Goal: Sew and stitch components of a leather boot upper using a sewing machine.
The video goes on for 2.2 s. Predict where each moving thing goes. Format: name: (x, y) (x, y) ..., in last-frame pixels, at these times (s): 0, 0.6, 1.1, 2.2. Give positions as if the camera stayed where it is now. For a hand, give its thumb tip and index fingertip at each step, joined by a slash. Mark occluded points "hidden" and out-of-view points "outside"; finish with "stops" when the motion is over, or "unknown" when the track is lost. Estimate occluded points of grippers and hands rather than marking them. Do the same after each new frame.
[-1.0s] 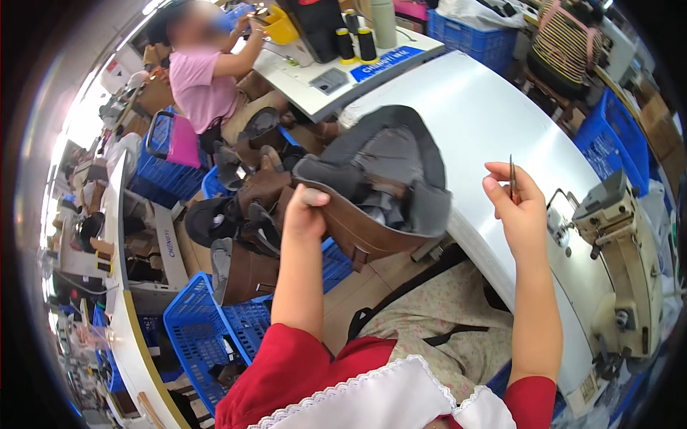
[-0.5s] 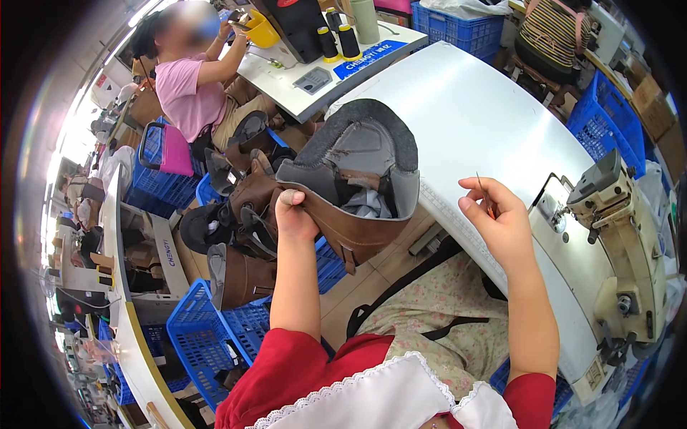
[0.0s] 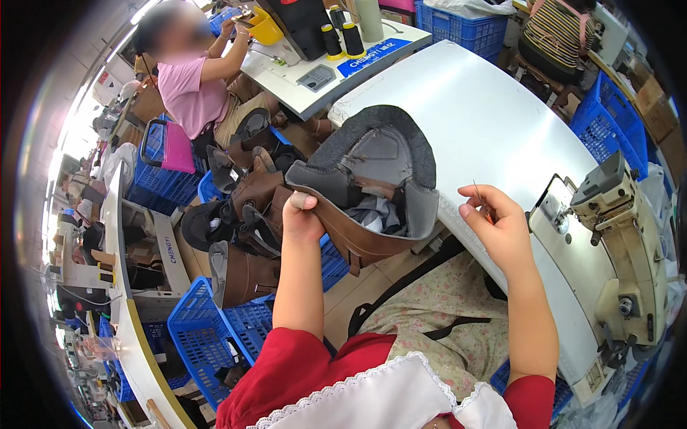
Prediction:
brown leather boot upper: (365, 188) (289, 193) (292, 198) (231, 275)
left hand: (309, 204)/(320, 169) (311, 211)/(322, 181) (302, 201)/(308, 179) (213, 225)/(211, 227)
right hand: (462, 211)/(462, 193) (466, 206)/(465, 192) (470, 200)/(468, 187) (478, 216)/(475, 202)

